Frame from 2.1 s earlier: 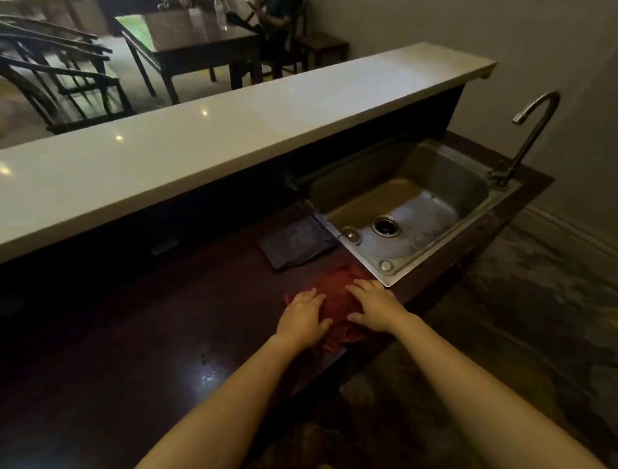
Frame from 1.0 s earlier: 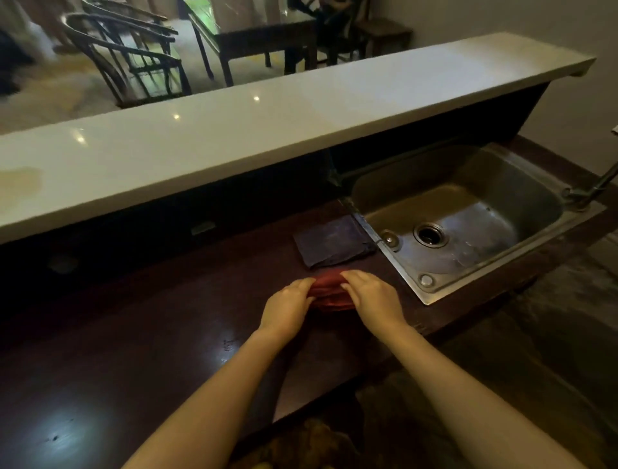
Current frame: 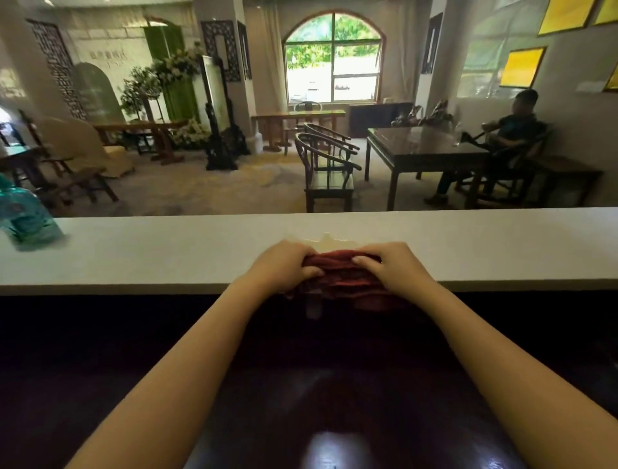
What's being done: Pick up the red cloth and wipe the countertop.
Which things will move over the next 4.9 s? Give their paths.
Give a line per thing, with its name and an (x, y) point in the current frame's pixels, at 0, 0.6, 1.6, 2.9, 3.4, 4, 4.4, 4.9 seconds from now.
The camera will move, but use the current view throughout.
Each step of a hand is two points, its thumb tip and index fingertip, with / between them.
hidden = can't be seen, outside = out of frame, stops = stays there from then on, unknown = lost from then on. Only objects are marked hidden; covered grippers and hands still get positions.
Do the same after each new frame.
red cloth: (340, 276) (321, 245) (321, 256) (333, 240) (284, 229) (289, 245) (293, 257) (249, 258)
left hand: (321, 270)/(318, 264) (307, 251)/(312, 245) (268, 249)/(259, 234) (249, 255)/(242, 241) (250, 255)/(241, 241) (249, 255)/(239, 242) (241, 255)/(230, 240) (191, 253)/(182, 241)
right hand: (353, 257)/(347, 252) (331, 236)/(328, 237) (296, 265)/(295, 249) (308, 248)/(313, 229) (262, 233)/(261, 222) (266, 254)/(262, 241) (267, 267)/(264, 250) (220, 265)/(227, 247)

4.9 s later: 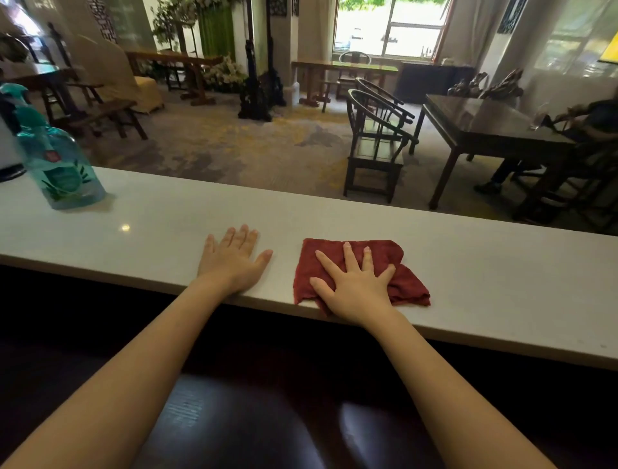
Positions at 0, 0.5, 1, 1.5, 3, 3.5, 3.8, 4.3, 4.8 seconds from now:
red cloth: (355, 275) (291, 251) (366, 266) (306, 227) (302, 264) (522, 318) outside outside outside
left hand: (268, 249)/(254, 226) (238, 246)/(232, 224) (236, 247)/(231, 225) (237, 247)/(232, 224) (270, 250)/(284, 243) (462, 274)/(470, 274) outside outside outside
right hand: (312, 276)/(317, 248) (252, 255)/(263, 231) (334, 268)/(337, 243) (274, 229)/(281, 210) (328, 250)/(311, 244) (549, 292)/(516, 280) outside outside outside

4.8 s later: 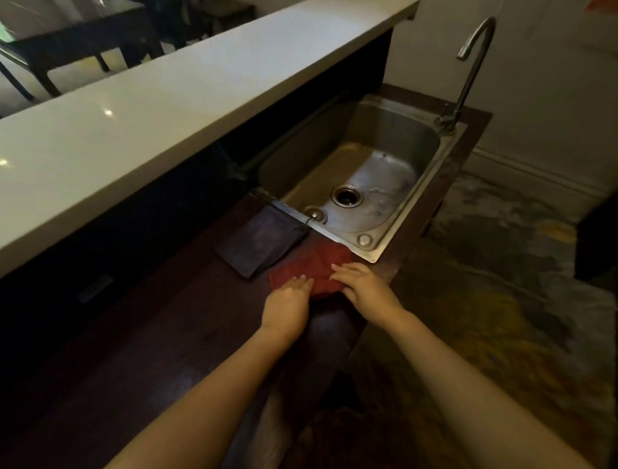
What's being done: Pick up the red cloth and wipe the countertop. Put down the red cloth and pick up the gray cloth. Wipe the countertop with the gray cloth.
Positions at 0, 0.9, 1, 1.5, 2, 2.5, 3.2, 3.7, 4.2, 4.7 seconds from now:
red cloth: (314, 270) (294, 287) (294, 287) (294, 287) (294, 287) hidden hidden hidden hidden hidden
gray cloth: (261, 240) (261, 240) (261, 240) (251, 235) (73, 275) outside outside outside outside outside
left hand: (304, 295)/(311, 271) (268, 258)/(249, 232) (270, 261)/(250, 235) (231, 246)/(233, 239) (32, 303)/(53, 278) unknown
right hand: (342, 288)/(327, 274) (287, 243)/(263, 223) (288, 243)/(261, 226) (272, 230)/(259, 229) (104, 260)/(83, 267) outside outside outside outside outside

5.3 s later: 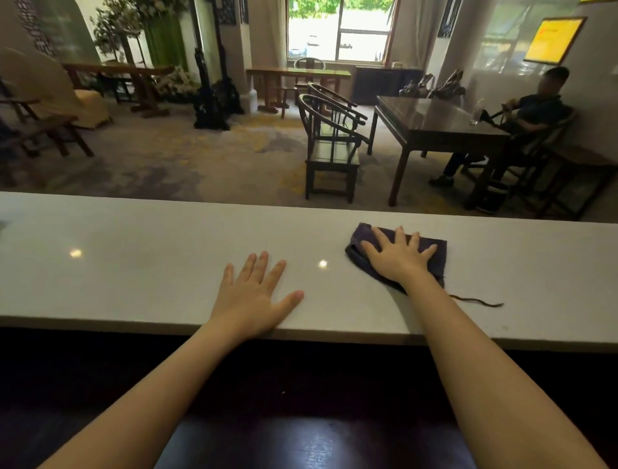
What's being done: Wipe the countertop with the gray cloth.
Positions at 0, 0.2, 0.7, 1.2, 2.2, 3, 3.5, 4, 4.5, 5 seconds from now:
gray cloth: (399, 257) (370, 256) (309, 270) (239, 278) (152, 255) (181, 293) (215, 233) (106, 276) (65, 295) (148, 330)
left hand: (298, 291)/(283, 254) (299, 290)/(283, 255) (222, 278)/(208, 249) (157, 272)/(153, 244) (86, 270)/(93, 244) (86, 273)/(93, 244) (84, 274)/(94, 246) (56, 267)/(61, 233) (23, 333)/(59, 290) (96, 321)/(126, 314)
right hand: (363, 241)/(375, 227) (335, 241)/(349, 226) (269, 256)/(283, 234) (196, 266)/(217, 241) (112, 244)/(126, 226) (147, 283)/(156, 257) (182, 222)/(199, 209) (55, 274)/(74, 247) (92, 318)/(79, 284) (183, 335)/(172, 327)

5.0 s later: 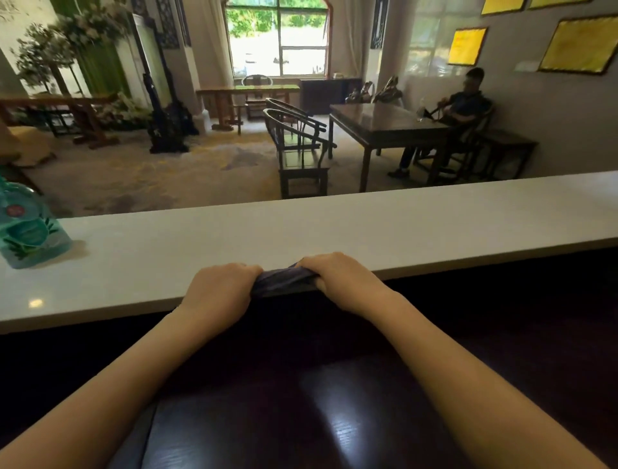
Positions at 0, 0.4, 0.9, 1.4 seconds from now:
gray cloth: (285, 280) (448, 270) (569, 271) outside
left hand: (246, 280)/(260, 275) (412, 268)/(414, 264) (533, 263)/(534, 260) outside
right hand: (315, 277)/(300, 276) (480, 267)/(466, 268) (596, 274)/(578, 271) outside

